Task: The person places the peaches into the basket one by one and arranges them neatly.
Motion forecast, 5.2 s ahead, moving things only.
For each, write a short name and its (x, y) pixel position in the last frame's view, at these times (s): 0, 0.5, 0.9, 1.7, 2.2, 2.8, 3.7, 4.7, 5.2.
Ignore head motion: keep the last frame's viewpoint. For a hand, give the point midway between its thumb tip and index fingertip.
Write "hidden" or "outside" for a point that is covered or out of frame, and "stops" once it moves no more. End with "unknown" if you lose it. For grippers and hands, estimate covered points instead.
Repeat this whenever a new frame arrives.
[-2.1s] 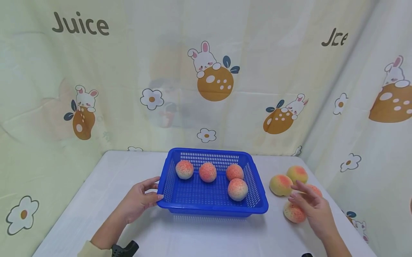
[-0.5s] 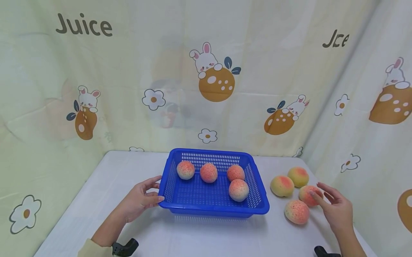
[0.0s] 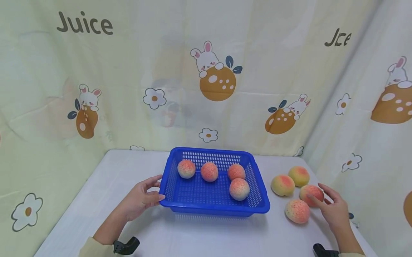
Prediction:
pink speckled peach: (312, 196) (312, 195) (311, 196) (314, 197) (316, 196) (312, 191) (300, 187) (274, 181) (257, 179)
right hand: (318, 185) (316, 186) (316, 187) (320, 189) (320, 188) (316, 185) (305, 182) (280, 176) (263, 174)

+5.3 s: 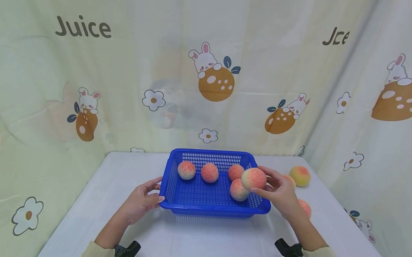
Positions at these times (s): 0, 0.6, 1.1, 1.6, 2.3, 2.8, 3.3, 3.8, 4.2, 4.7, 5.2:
pink speckled peach: (254, 179) (242, 180) (232, 179) (224, 180) (216, 182) (214, 183) (213, 184) (213, 187) (212, 189) stops
right hand: (260, 175) (248, 175) (238, 174) (230, 176) (221, 177) (220, 178) (219, 180) stops

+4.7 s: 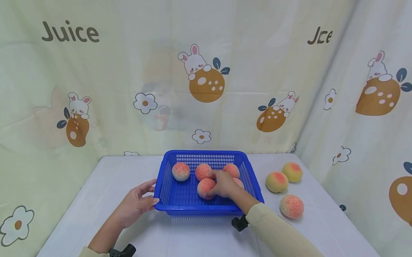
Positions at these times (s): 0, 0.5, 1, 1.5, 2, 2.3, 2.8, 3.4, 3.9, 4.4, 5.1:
right hand: (212, 184) (213, 182) (214, 178) (223, 175) (244, 170) (258, 170) (276, 174) (288, 181) (296, 186) (298, 190) (296, 193)

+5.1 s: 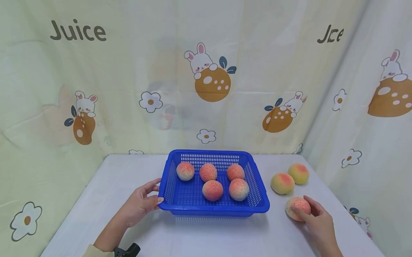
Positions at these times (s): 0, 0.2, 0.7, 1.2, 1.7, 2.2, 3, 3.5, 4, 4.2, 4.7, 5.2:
pink speckled peach: (298, 209) (298, 209) (297, 208) (296, 203) (293, 196) (288, 190) (271, 183) (256, 182) (244, 179) (240, 179) (232, 179) (222, 178)
right hand: (303, 196) (303, 196) (302, 195) (301, 192) (298, 185) (294, 179) (277, 172) (261, 173) (250, 172) (246, 172) (236, 171) (228, 170)

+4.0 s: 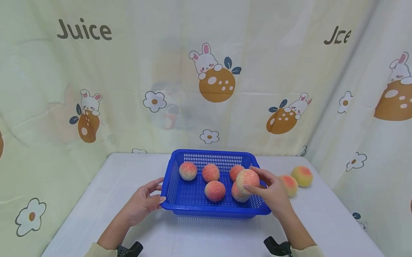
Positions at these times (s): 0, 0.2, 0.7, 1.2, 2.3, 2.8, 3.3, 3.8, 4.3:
pink speckled peach: (248, 181) (244, 181) (235, 181) (225, 179) (207, 179) (198, 180) (191, 181) (186, 184) (184, 186)
right hand: (253, 173) (249, 173) (239, 172) (231, 171) (211, 172) (203, 172) (196, 173) (191, 176) (189, 178)

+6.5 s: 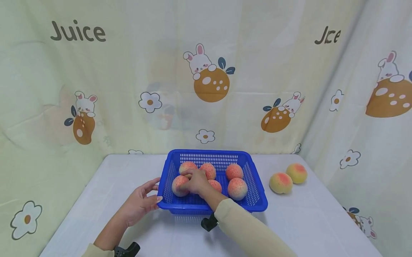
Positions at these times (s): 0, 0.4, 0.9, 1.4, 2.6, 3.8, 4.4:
right hand: (188, 179) (187, 179) (189, 178) (193, 177) (223, 165) (269, 161) (290, 171)

